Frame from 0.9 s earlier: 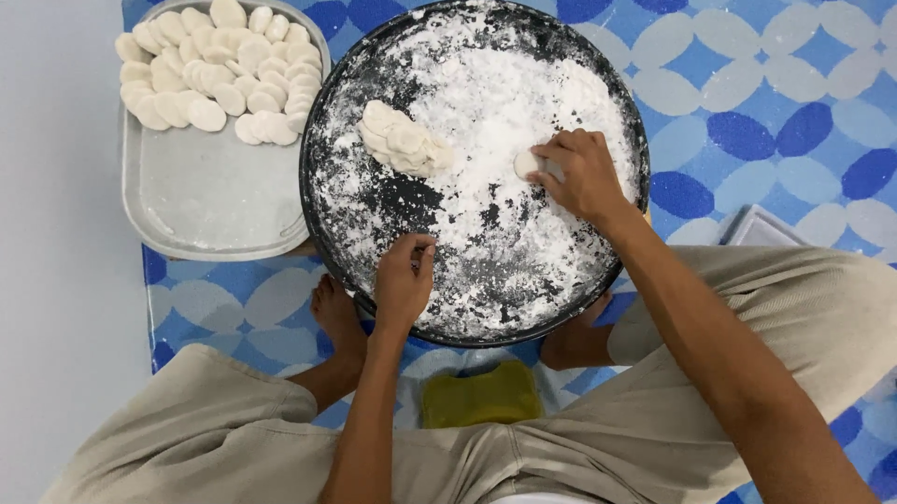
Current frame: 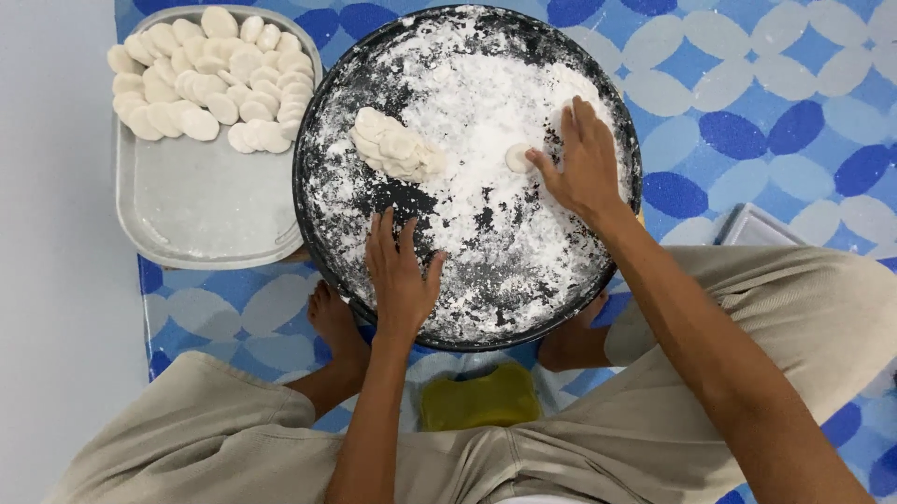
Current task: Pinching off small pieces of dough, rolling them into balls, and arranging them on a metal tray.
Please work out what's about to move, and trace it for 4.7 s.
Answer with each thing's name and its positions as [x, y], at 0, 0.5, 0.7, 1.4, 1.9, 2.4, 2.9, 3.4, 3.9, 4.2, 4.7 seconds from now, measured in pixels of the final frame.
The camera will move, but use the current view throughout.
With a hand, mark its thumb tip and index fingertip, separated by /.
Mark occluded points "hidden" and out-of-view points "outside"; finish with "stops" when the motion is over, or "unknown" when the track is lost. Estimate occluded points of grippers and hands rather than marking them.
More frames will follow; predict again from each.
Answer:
left hand: [441, 251]/[413, 220] [458, 256]/[406, 214] stops
right hand: [525, 148]/[562, 112] [514, 156]/[558, 114] [510, 159]/[551, 113] [463, 226]/[496, 168] [469, 211]/[505, 156] [449, 230]/[480, 169] [476, 227]/[501, 165] [464, 231]/[483, 176] [482, 205]/[520, 137] [521, 167]/[527, 140] [527, 144]/[535, 144]

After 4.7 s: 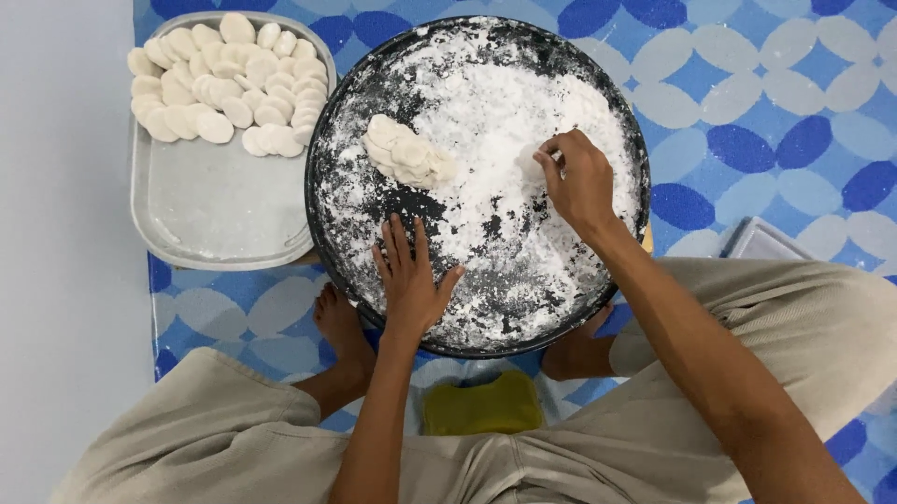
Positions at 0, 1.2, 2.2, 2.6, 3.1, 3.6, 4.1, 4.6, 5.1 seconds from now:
small round white dough piece: [533, 160] hidden [542, 152] [542, 152] [533, 152] [523, 151] [490, 112] stops
right hand: [536, 155]/[543, 155] [492, 198]/[526, 147] [504, 195]/[546, 139] [473, 230]/[487, 175] [488, 203]/[526, 152] [492, 212]/[495, 176] [498, 181]/[519, 139] [453, 154]/[462, 114] [461, 166]/[482, 116]

